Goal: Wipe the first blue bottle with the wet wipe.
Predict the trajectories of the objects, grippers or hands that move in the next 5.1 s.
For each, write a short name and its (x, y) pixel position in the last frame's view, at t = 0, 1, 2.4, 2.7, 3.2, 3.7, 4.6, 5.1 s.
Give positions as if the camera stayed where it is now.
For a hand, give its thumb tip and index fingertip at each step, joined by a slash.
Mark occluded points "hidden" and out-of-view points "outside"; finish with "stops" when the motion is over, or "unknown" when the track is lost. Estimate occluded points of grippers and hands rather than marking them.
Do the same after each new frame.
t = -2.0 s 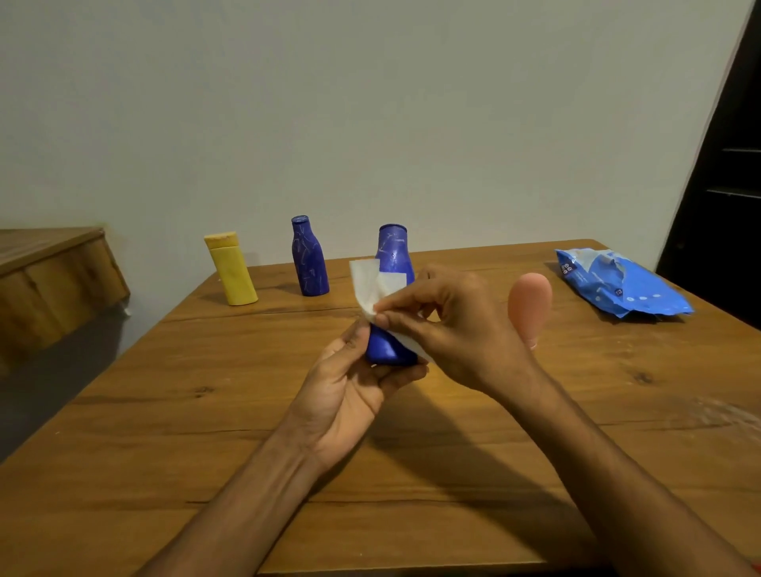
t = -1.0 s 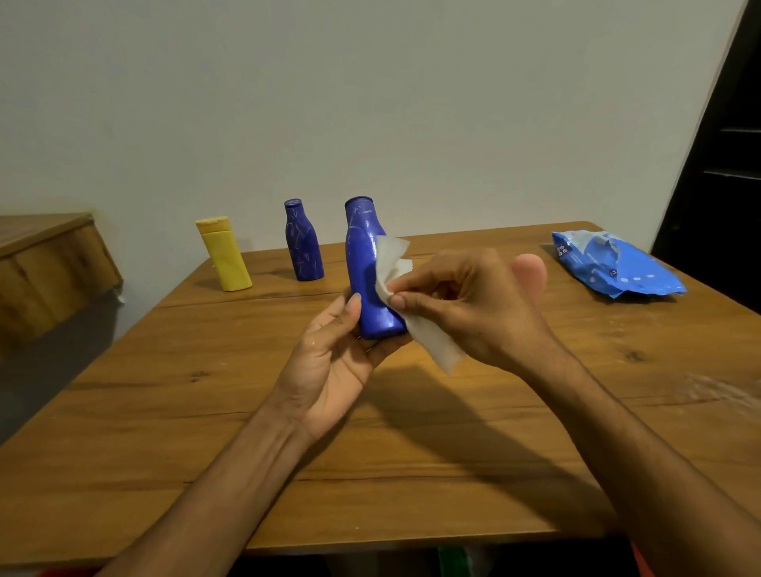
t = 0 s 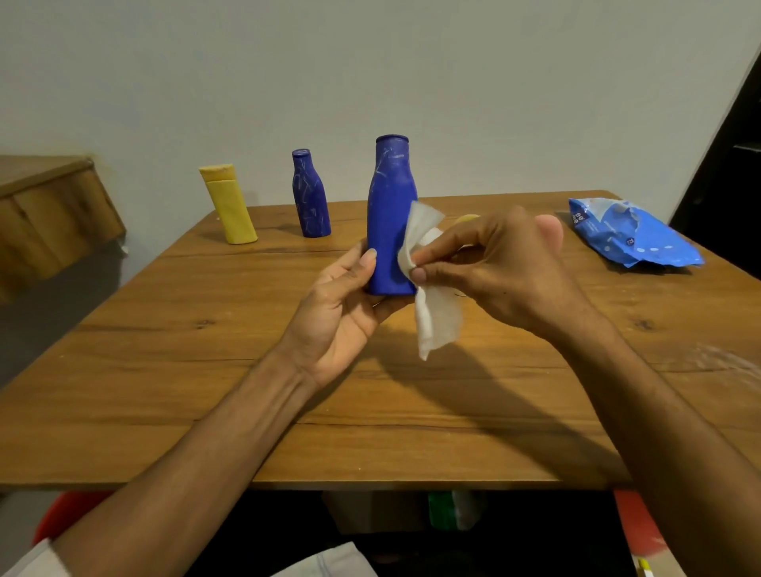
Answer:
slim blue bottle: (390, 219) (396, 220) (409, 207) (404, 276) (416, 261) (395, 246) (380, 233) (415, 257)
white wet wipe: (428, 280) (412, 253) (391, 241) (390, 213) (416, 185) (405, 216) (391, 242) (439, 177)
left hand: (380, 256)/(402, 231) (380, 258)/(397, 229) (375, 250)/(417, 242) (391, 260)/(411, 241) (405, 266)/(414, 244) (378, 255)/(408, 236) (360, 250)/(389, 235) (394, 266)/(421, 246)
right hand: (412, 265)/(409, 251) (405, 257)/(399, 238) (394, 305)/(397, 279) (395, 261)/(394, 240) (428, 225)/(417, 201) (412, 251)/(397, 222) (397, 272)/(381, 253) (446, 207)/(434, 177)

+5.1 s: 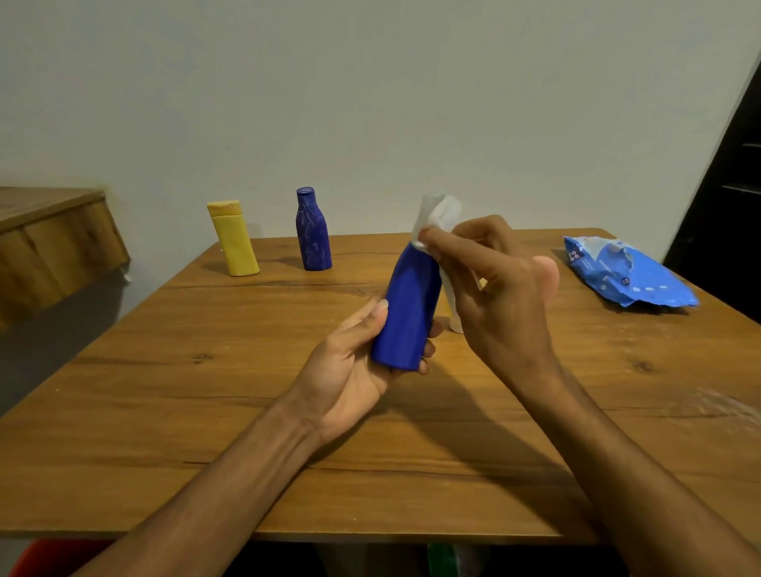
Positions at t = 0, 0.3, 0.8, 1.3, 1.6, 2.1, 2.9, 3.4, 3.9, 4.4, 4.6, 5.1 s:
slim blue bottle: (414, 297) (412, 297) (399, 284) (389, 277) (401, 284) (372, 272) (361, 274) (355, 274) (359, 277) (357, 288) (352, 290) (352, 305)
white wet wipe: (436, 224) (427, 224) (430, 238) (424, 249) (436, 242) (386, 280) (401, 271) (405, 309) (390, 323) (394, 315) (395, 280) (385, 300)
left hand: (393, 307)/(420, 287) (392, 310)/(421, 291) (380, 300)/(419, 287) (372, 294)/(414, 281) (379, 298)/(417, 286) (353, 286)/(383, 274) (346, 288)/(376, 275) (337, 285)/(371, 280) (341, 285)/(380, 285) (346, 279)/(372, 279) (359, 286)/(371, 283) (355, 298)/(373, 298)
right hand: (443, 251)/(432, 223) (442, 262)/(426, 238) (436, 269)/(424, 230) (427, 275)/(413, 247) (439, 260)/(430, 227) (405, 315)/(377, 295) (406, 296)/(394, 270) (408, 291)/(397, 268) (387, 310)/(379, 277) (396, 301)/(392, 274) (397, 298)/(387, 276) (390, 322)/(376, 306)

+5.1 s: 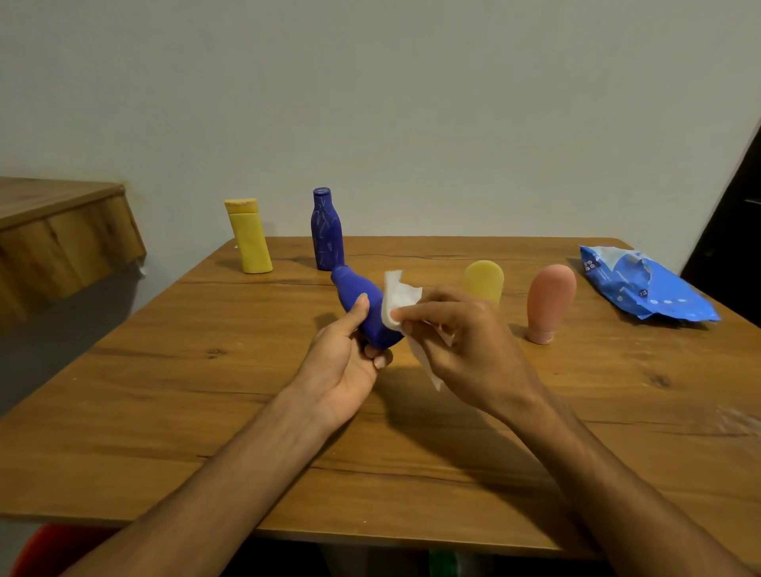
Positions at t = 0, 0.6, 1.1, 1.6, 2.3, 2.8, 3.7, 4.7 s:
slim blue bottle: (366, 306) (366, 300) (368, 302) (360, 292) (367, 296) (390, 288) (394, 308) (390, 315)
white wet wipe: (401, 302) (404, 308) (423, 296) (383, 312) (400, 312) (449, 287) (436, 291) (430, 297)
left hand: (370, 300)/(387, 300) (374, 294)/(391, 299) (373, 294)/(383, 293) (378, 297)/(391, 302) (374, 297)/(392, 303) (406, 316)/(394, 276) (403, 331)/(402, 288) (402, 332)/(400, 297)
right hand: (405, 324)/(392, 308) (397, 332)/(393, 308) (413, 309)/(412, 290) (381, 344)/(380, 328) (396, 336)/(387, 312) (444, 273)/(447, 249) (421, 281)/(419, 261) (418, 288)/(414, 270)

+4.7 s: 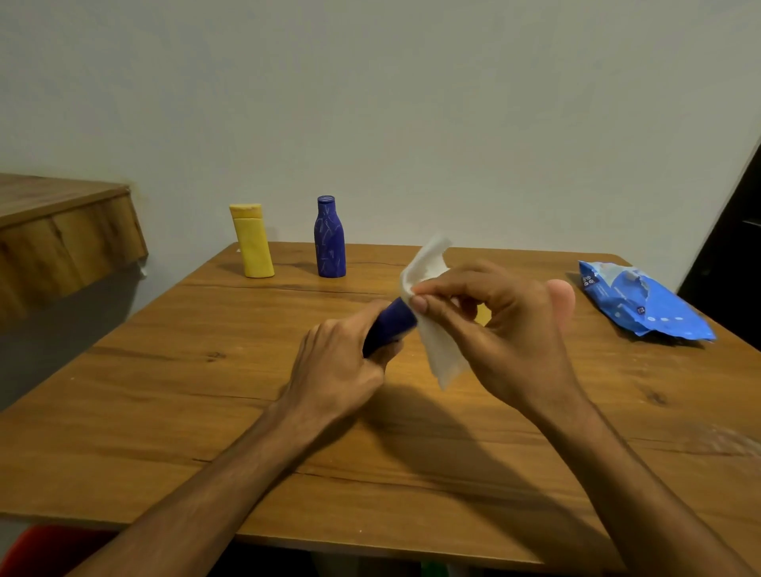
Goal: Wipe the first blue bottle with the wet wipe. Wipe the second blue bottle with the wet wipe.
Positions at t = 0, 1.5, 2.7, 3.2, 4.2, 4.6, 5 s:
slim blue bottle: (390, 325) (400, 316) (403, 303) (428, 297) stops
white wet wipe: (432, 309) (440, 281) (445, 383) (457, 378) (346, 318) (331, 298) (327, 297)
left hand: (402, 342)/(401, 307) (410, 343)/(405, 315) (418, 328)/(412, 297) (434, 333)/(434, 297) (333, 288)/(333, 271) (330, 266)/(313, 239) (332, 270)/(319, 239)
right hand: (420, 299)/(416, 282) (434, 276)/(430, 259) (423, 345)/(426, 349) (438, 342)/(436, 340) (341, 294)/(339, 286) (333, 274)/(332, 268) (331, 275)/(332, 270)

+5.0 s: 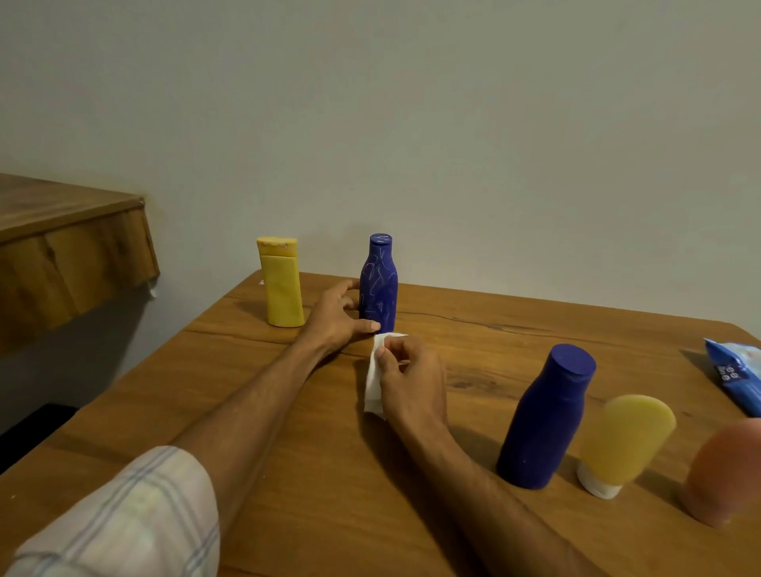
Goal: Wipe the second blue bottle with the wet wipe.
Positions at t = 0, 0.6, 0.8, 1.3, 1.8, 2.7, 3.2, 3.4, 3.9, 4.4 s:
wide blue bottle with white scribbles: (378, 284) (367, 287) (372, 284) (473, 359) (543, 444) (582, 472) (592, 488) (587, 492) (599, 491) (584, 478)
white wet wipe: (375, 375) (369, 382) (385, 398) (570, 476) (669, 574) (581, 543) (593, 476) (566, 507) (552, 466) (595, 524)
left hand: (377, 327)/(363, 283) (378, 328)/(372, 307) (386, 331)/(381, 305) (481, 417)/(470, 358) (476, 438)/(525, 408) (514, 477)/(598, 487) (533, 494)/(595, 471) (499, 476)/(583, 470) (515, 492)/(573, 467) (499, 477)/(582, 478)
right hand: (383, 344)/(383, 336) (374, 345)/(376, 333) (384, 358)/(386, 340) (598, 414)/(600, 391) (686, 556)/(665, 479) outside/(542, 567) (596, 561)/(573, 489) outside/(548, 539) (577, 557)/(558, 508) outside/(551, 544)

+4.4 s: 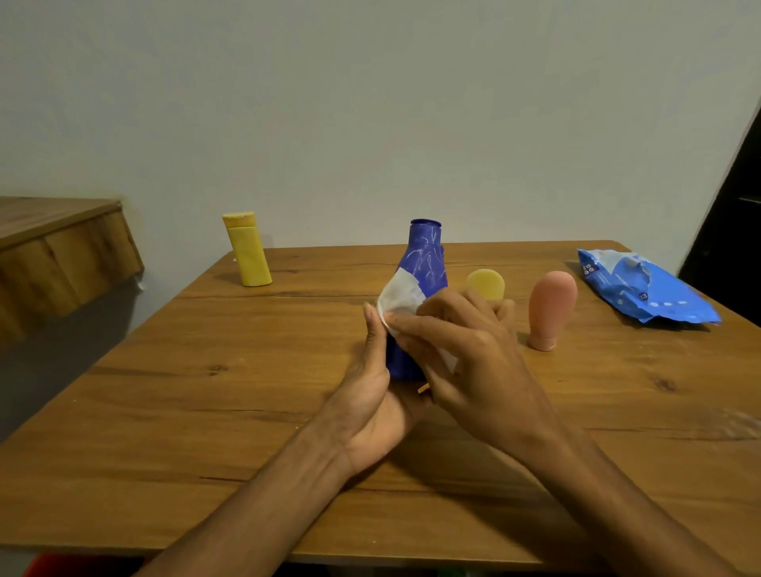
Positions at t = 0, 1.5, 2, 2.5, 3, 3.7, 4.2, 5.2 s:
wide blue bottle with white scribbles: (417, 297) (390, 291) (385, 288) (385, 291) (388, 294) (407, 302) (412, 302) (418, 308)
white wet wipe: (402, 300) (406, 325) (422, 327) (417, 329) (410, 335) (436, 317) (451, 310) (434, 290)
left hand: (374, 307)/(435, 313) (358, 298)/(424, 314) (351, 294)/(417, 309) (354, 298)/(419, 312) (352, 301)/(417, 313) (379, 302)/(432, 313) (385, 299)/(438, 313) (385, 300)/(446, 317)
right hand: (407, 340)/(389, 320) (396, 347)/(388, 338) (406, 338)/(403, 320) (400, 330)/(397, 319) (403, 349)/(394, 329) (426, 309)/(423, 286) (443, 293)/(442, 267) (430, 304)/(425, 278)

